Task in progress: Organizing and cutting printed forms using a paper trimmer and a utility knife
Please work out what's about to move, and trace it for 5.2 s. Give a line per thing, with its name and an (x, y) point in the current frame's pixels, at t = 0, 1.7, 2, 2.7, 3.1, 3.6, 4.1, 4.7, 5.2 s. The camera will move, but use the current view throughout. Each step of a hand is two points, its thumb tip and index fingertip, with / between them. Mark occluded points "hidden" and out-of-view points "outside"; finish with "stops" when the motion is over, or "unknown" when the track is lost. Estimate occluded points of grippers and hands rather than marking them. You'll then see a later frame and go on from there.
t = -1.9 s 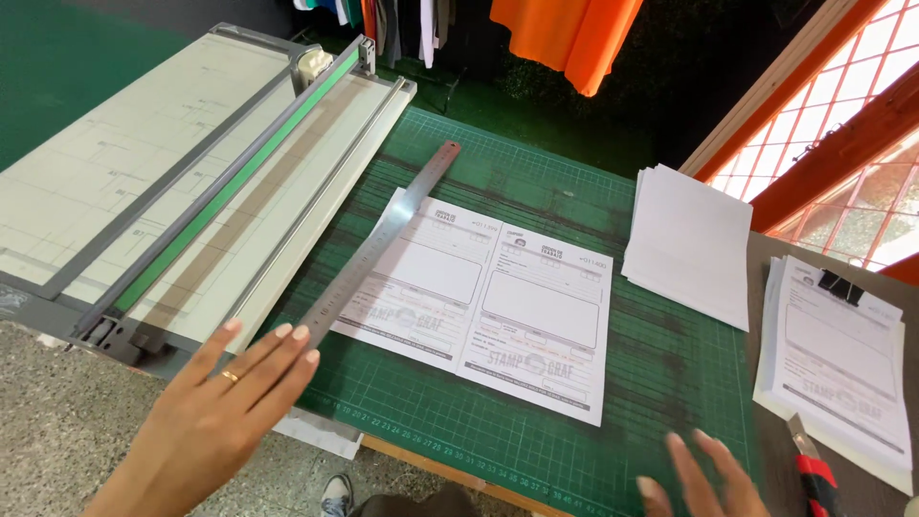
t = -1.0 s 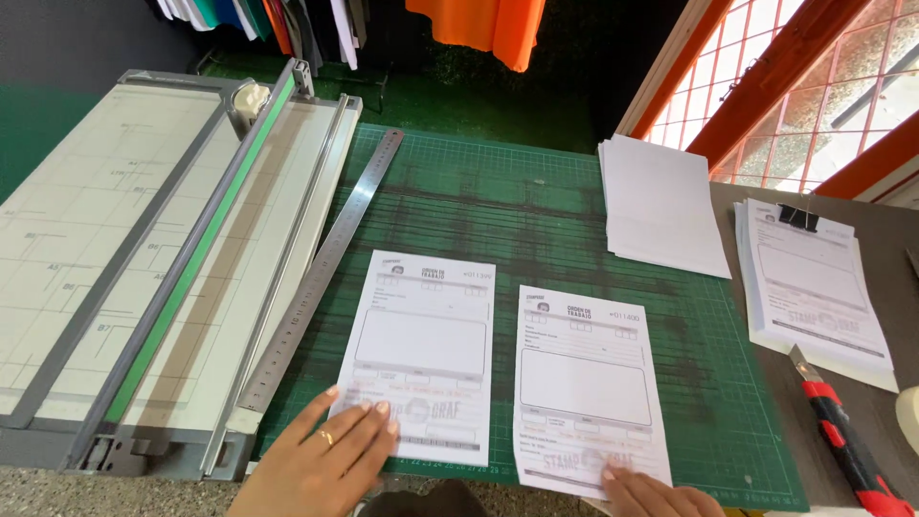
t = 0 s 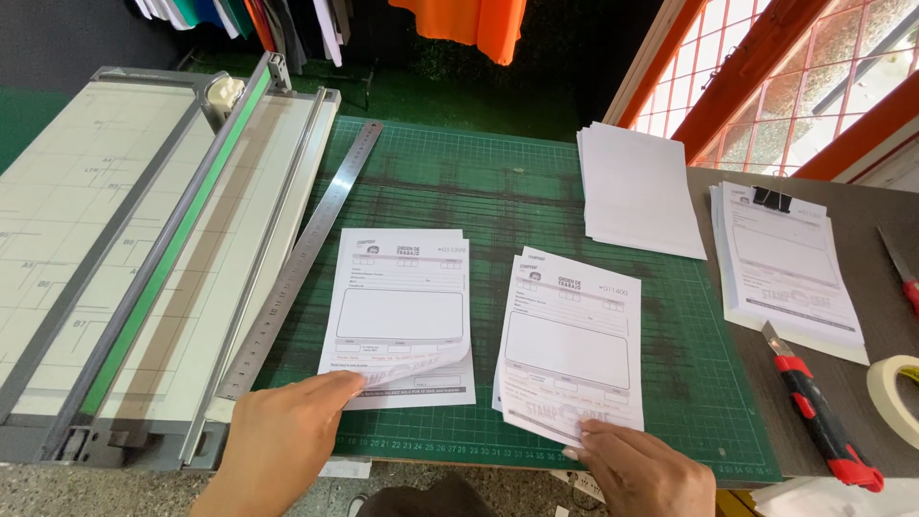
stack of printed forms: (572, 345) (566, 353) (560, 341) (615, 361) (581, 370) (599, 375) (741, 387) (630, 395) (592, 388)
thin stack of printed forms: (401, 316) (410, 320) (410, 320) (410, 320) (405, 323) (402, 309) (402, 309) (402, 309) (398, 365)
left hand: (319, 400)/(356, 391) (549, 437)/(559, 428) (560, 405)/(551, 419) (639, 464)/(633, 438) (412, 459)/(405, 391) (514, 429)/(528, 410) (545, 476)/(549, 434) (631, 504)/(627, 472) (344, 465)/(379, 419)
right hand: (581, 443)/(582, 445) (845, 465)/(821, 501) outside/(798, 465) (650, 462)/(633, 469) outside/(614, 461) (602, 472)/(598, 470) (784, 514)/(780, 495) (668, 500)/(651, 492) (636, 483)/(622, 490)

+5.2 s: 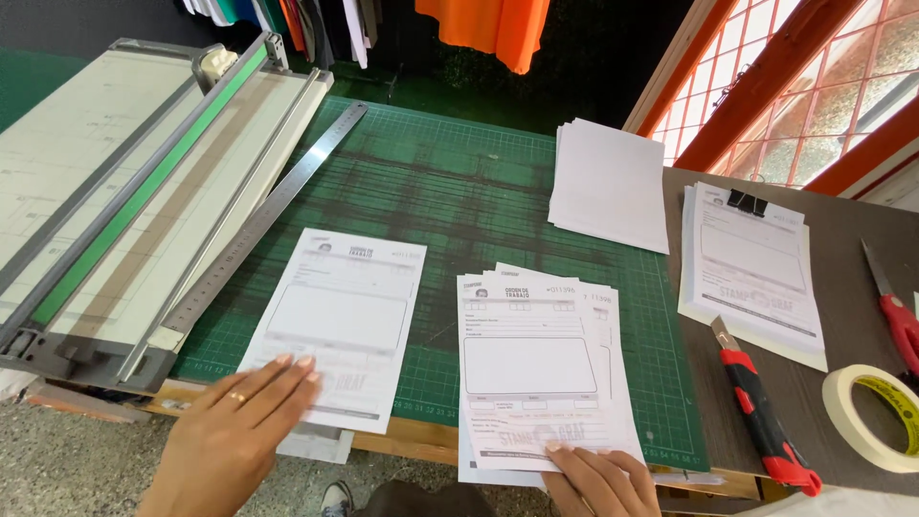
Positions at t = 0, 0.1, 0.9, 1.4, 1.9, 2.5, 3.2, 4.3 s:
stack of printed forms: (536, 371) (532, 366) (535, 348) (547, 338) (538, 351) (569, 300) (616, 167) (617, 167)
thin stack of printed forms: (340, 325) (325, 312) (512, 349) hidden hidden hidden hidden hidden
stack of white sheets: (609, 182) (609, 182) (609, 182) (609, 182) (609, 182) (609, 182) (609, 182) (594, 163)
left hand: (277, 412)/(313, 371) (255, 399)/(293, 365) outside/(536, 443) (445, 313)/(429, 228) (456, 307)/(464, 253) (474, 279)/(487, 259) (552, 103)/(528, 105) (591, 147)/(587, 121)
right hand: (558, 461)/(543, 467) (543, 460)/(537, 465) (563, 442)/(549, 429) (633, 395)/(652, 366) (606, 387)/(627, 353) (605, 371)/(608, 368) (623, 210)/(602, 212) (611, 218)/(586, 225)

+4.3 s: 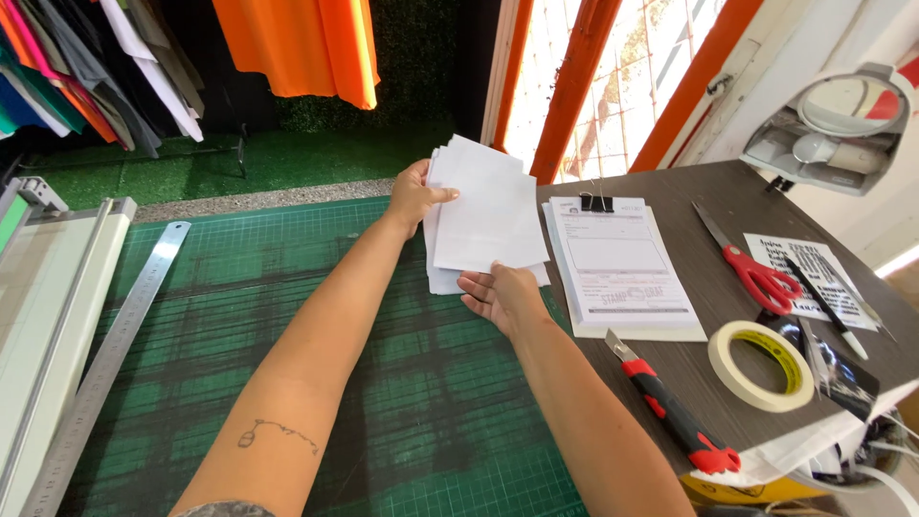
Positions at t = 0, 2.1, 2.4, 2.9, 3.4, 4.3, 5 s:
stack of printed forms: (488, 208) (416, 302) (394, 330) (348, 326) (362, 319) (392, 313) (382, 341)
left hand: (458, 194)/(446, 170) (382, 277)/(348, 270) (360, 290)/(321, 288) (295, 301)/(271, 298) (256, 314)/(234, 294) (345, 350)/(301, 277) (312, 323)/(262, 280)

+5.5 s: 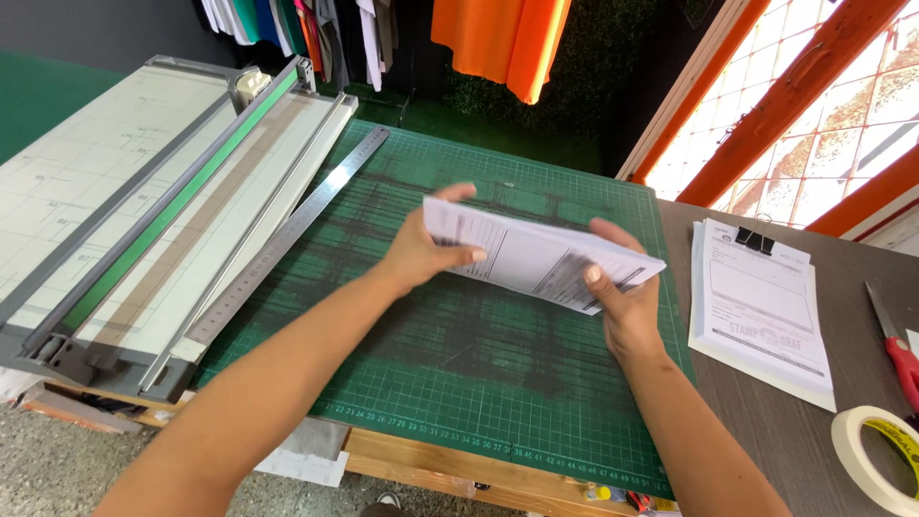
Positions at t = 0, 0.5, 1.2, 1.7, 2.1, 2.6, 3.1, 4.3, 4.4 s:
stack of printed forms: (534, 258) (542, 250) (546, 272) (515, 339) (520, 341) (553, 347) (533, 337) stops
thick stack of printed forms: (757, 306) (757, 306) (757, 306) (757, 306) (737, 303) (782, 289) (725, 159) (346, 321) (346, 321)
white backing board: (761, 378) (761, 378) (761, 378) (761, 378) (727, 368) (757, 367) (681, 289) (284, 411) (284, 411)
black binder clip: (754, 241) (754, 241) (754, 241) (754, 241) (749, 242) (805, 199) outside (389, 235) (391, 236)
left hand: (482, 258)/(469, 191) (486, 268)/(485, 248) (470, 246)/(464, 229) (466, 278)/(472, 265) (469, 287)/(471, 280) (497, 291)/(502, 269) (394, 315)/(394, 266) (342, 441)/(358, 354) (341, 437)/(354, 353)
right hand: (583, 267)/(606, 221) (562, 275)/(586, 236) (559, 309)/(566, 289) (795, 271)/(775, 255) (757, 232)/(755, 239) (811, 179)/(836, 183) (747, 19)/(735, 32) (380, 202)/(397, 209) (389, 204)/(401, 210)

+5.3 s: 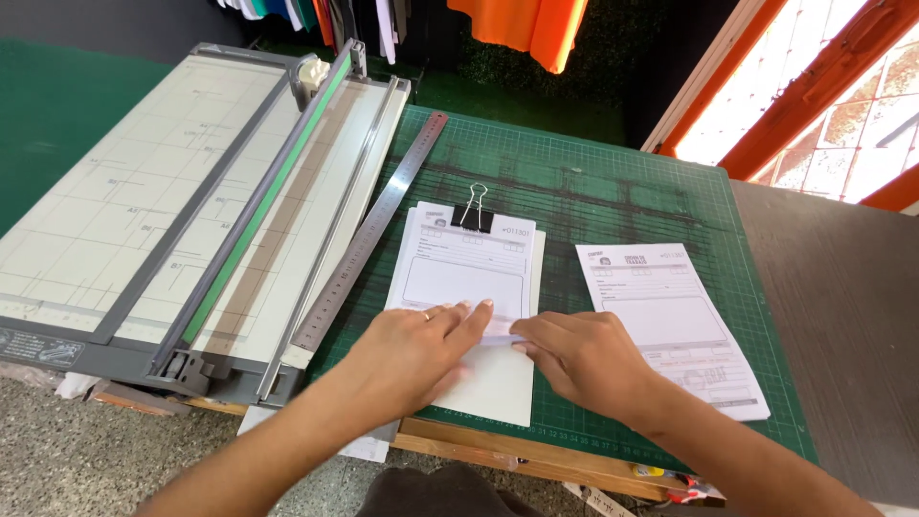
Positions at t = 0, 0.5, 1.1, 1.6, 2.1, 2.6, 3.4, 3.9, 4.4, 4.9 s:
stack of printed forms: (666, 325) (666, 325) (666, 325) (666, 325) (666, 325) (666, 325) (644, 340) (660, 369) (678, 388) (710, 451)
thick stack of printed forms: (462, 280) (464, 303) (464, 324) (447, 351) (496, 369) (696, 314) (646, 337) hidden hidden hidden
left hand: (459, 366)/(491, 306) (461, 365)/(481, 337) (459, 376)/(470, 356) (429, 428)/(452, 381) (526, 426)/(526, 407) (598, 445)/(609, 362) (660, 285)/(637, 237) (663, 287)/(642, 245) (671, 300)/(647, 262) (702, 370)/(682, 291)
right hand: (525, 347)/(512, 342) (444, 137)/(448, 124) (441, 146)/(441, 128) (523, 90)/(503, 121) (544, 369)/(533, 359) (747, 320)/(730, 302) (767, 510)/(732, 503) (724, 490)/(665, 459) (725, 470)/(671, 461) outside/(750, 510)

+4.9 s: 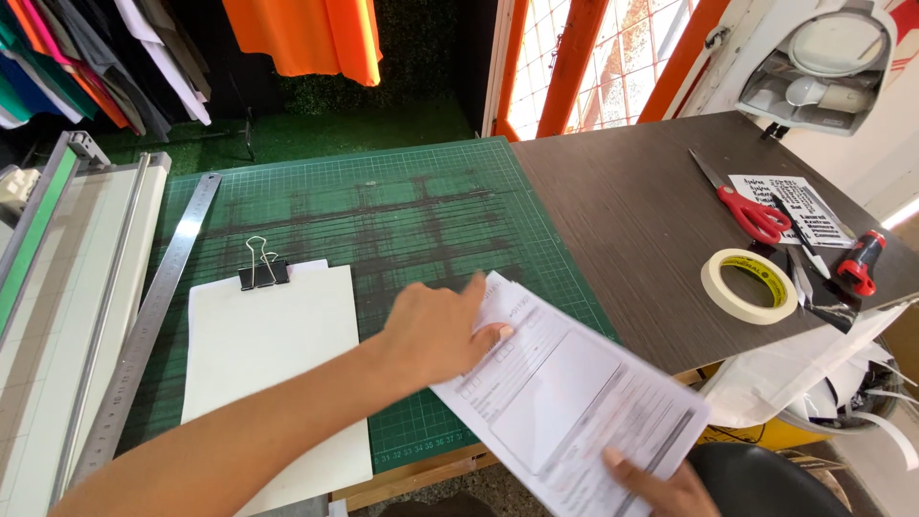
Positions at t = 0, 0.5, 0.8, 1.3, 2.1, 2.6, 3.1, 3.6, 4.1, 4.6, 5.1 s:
stack of printed forms: (557, 395) (563, 282) (560, 296) (554, 274) (559, 275) (553, 280) (547, 283) (549, 275) (567, 277) (398, 319) (284, 407)
left hand: (511, 333)/(478, 267) (474, 293)/(470, 262) (482, 313)/(470, 246) (501, 294)/(479, 252) (502, 278)/(462, 187) (511, 300)/(481, 219) (500, 316)/(490, 280) (491, 307)/(489, 280) (501, 307)/(491, 298) (450, 470)/(426, 394) (266, 476)/(270, 441)
right hand: (610, 449)/(606, 428) (621, 317)/(617, 299) (622, 329)/(615, 253) (593, 297)/(600, 259) (631, 279)/(666, 183) (620, 302)/(604, 239) (598, 306)/(588, 269) (676, 257)/(681, 132) (588, 262)/(593, 263) (436, 319)/(430, 314) (309, 410)/(297, 406)

